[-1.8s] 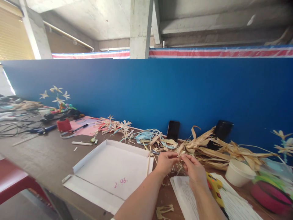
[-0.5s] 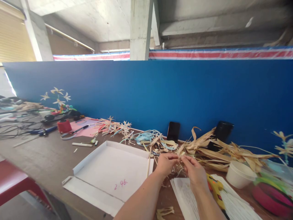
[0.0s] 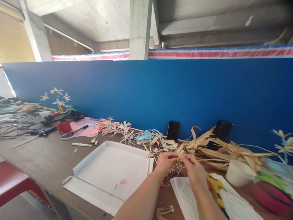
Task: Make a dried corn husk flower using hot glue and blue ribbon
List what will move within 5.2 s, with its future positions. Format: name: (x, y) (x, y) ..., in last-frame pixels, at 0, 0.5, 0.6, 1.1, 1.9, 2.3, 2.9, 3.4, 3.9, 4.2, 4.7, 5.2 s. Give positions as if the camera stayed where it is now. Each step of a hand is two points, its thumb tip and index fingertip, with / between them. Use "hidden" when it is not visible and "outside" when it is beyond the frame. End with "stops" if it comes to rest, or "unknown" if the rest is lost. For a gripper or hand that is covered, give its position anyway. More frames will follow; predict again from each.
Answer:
corn husk petal: hidden hidden hidden (190, 184) (199, 202) (197, 182) (180, 160) (183, 159) (182, 160) (183, 160) hidden hidden
right hand: (182, 156)/(182, 156) (190, 154)/(193, 155) (192, 154)/(195, 155) (202, 146)/(204, 144) (210, 204)/(205, 206) (200, 187)/(200, 190) (180, 159)/(181, 160) (183, 159)/(183, 160) (181, 160)/(181, 159) (186, 159)/(185, 159) (184, 158)/(184, 161) (184, 160)/(186, 157)

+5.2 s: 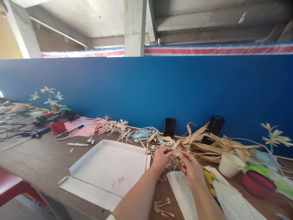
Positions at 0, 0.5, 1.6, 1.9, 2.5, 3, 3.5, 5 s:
left hand: (174, 152)/(174, 151) (175, 152)/(175, 151) (176, 152)/(175, 152) (176, 154)/(176, 153) (177, 154)/(177, 153) (177, 154)/(178, 153) (178, 155)/(179, 154) (177, 157)/(177, 157)
right hand: (180, 155)/(181, 152) (179, 156)/(180, 148) (179, 154)/(179, 153) (179, 154)/(179, 154) (181, 153)/(181, 153) (181, 153)/(181, 153) (181, 153)/(181, 153) (196, 151)/(199, 148)

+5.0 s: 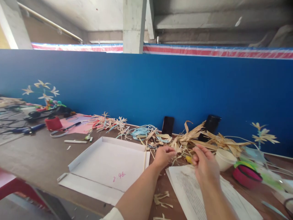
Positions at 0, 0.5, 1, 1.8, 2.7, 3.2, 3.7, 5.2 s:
small corn husk flower: (179, 150) (178, 151) (177, 150) (175, 146) (168, 142) stops
yellow hot glue gun: (190, 159) (190, 159) (202, 169) (212, 151) (183, 153) (184, 155) (184, 155) (189, 154)
left hand: (175, 153)/(175, 153) (175, 154)/(175, 154) (175, 153)/(175, 153) (173, 149)/(172, 150) (167, 145)/(168, 145) stops
right hand: (194, 147)/(197, 144) (207, 171)/(214, 179) (200, 170)/(208, 177) (205, 158)/(205, 152) (179, 160)/(179, 160) (178, 160)/(178, 162) (178, 160)/(179, 163) (182, 158)/(184, 162)

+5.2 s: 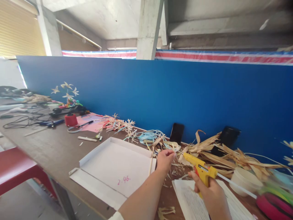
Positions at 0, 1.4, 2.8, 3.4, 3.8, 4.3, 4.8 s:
small corn husk flower: (177, 150) (178, 154) (185, 158) stops
yellow hot glue gun: (201, 168) (222, 200) stops
left hand: (175, 155)/(176, 155) (176, 156)/(177, 156) (182, 162)/(183, 162) stops

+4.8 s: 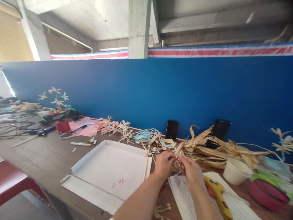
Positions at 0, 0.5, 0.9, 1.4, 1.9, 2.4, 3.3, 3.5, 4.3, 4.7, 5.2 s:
thin corn husk strip: hidden hidden hidden hidden hidden (187, 184) (188, 165) (209, 164) hidden hidden hidden
right hand: (179, 155)/(179, 158) (179, 155)/(178, 158) (183, 154)/(183, 152) (189, 154)/(189, 152) (192, 166)/(193, 165) (192, 185)/(190, 185) (191, 162)/(193, 161) (208, 166)/(209, 162) (205, 184)/(206, 191) (204, 182)/(202, 188) (202, 180)/(204, 184)

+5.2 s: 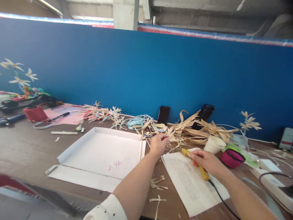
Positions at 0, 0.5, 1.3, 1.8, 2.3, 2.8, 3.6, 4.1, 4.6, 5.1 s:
corn husk petal: (189, 153) (192, 160) (172, 135) (171, 136) hidden hidden hidden hidden hidden hidden
right hand: (190, 154)/(190, 157) (191, 163)/(190, 159) (173, 133)/(173, 133) (171, 136)/(172, 135) stops

